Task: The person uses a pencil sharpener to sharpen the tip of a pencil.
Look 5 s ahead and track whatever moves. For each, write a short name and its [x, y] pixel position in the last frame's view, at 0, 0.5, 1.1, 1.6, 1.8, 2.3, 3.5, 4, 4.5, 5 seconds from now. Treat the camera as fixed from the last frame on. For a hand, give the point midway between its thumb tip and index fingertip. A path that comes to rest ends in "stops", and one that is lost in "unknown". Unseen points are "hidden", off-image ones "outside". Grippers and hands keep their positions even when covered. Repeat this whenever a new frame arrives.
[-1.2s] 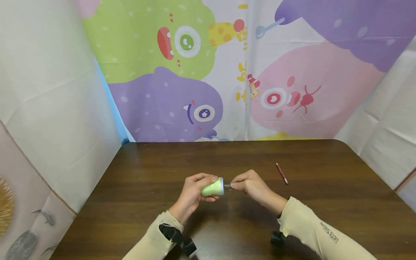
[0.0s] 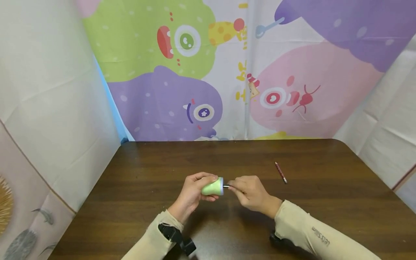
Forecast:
left hand: [215, 176] [216, 178] [213, 174] [214, 174] [213, 174] [215, 176] [217, 179] [215, 177] [220, 180] [222, 183]
right hand: [224, 183] [226, 187] [225, 182] [223, 183] [225, 183] [231, 188] [227, 190] [231, 184] [233, 184] [233, 191]

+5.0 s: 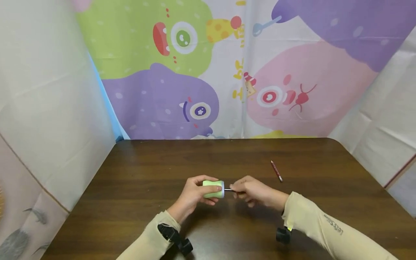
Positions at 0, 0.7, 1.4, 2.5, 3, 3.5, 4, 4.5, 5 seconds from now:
right hand: [230, 190] [225, 188] [228, 184] [227, 183] [227, 183] [223, 182] [225, 187] stops

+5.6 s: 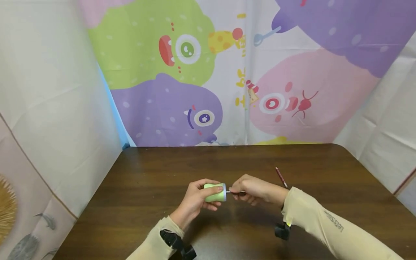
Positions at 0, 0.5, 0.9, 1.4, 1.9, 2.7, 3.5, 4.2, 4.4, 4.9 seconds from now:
black striped pencil: [235, 193] [234, 191] [235, 195] [234, 191] [234, 193] [232, 190] [233, 193] [243, 194] [243, 192] [269, 167]
right hand: [229, 191] [231, 187] [231, 193] [231, 189] [230, 189] [228, 188] [229, 191] [242, 192] [242, 191] [262, 167]

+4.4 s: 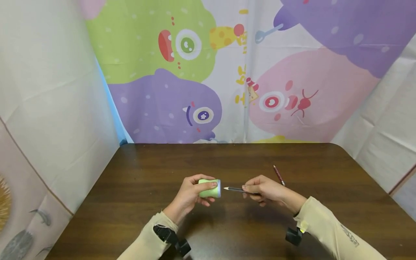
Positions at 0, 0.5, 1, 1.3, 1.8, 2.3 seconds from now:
light green pencil sharpener: [209, 188] [210, 189] [210, 188] [210, 188] [210, 187] [202, 176]
black striped pencil: [242, 191] [268, 166] [286, 167] [289, 174] stops
left hand: [214, 180] [215, 180] [214, 179] [213, 179] [214, 178] [204, 171]
right hand: [240, 189] [261, 165] [280, 167] [283, 172] stops

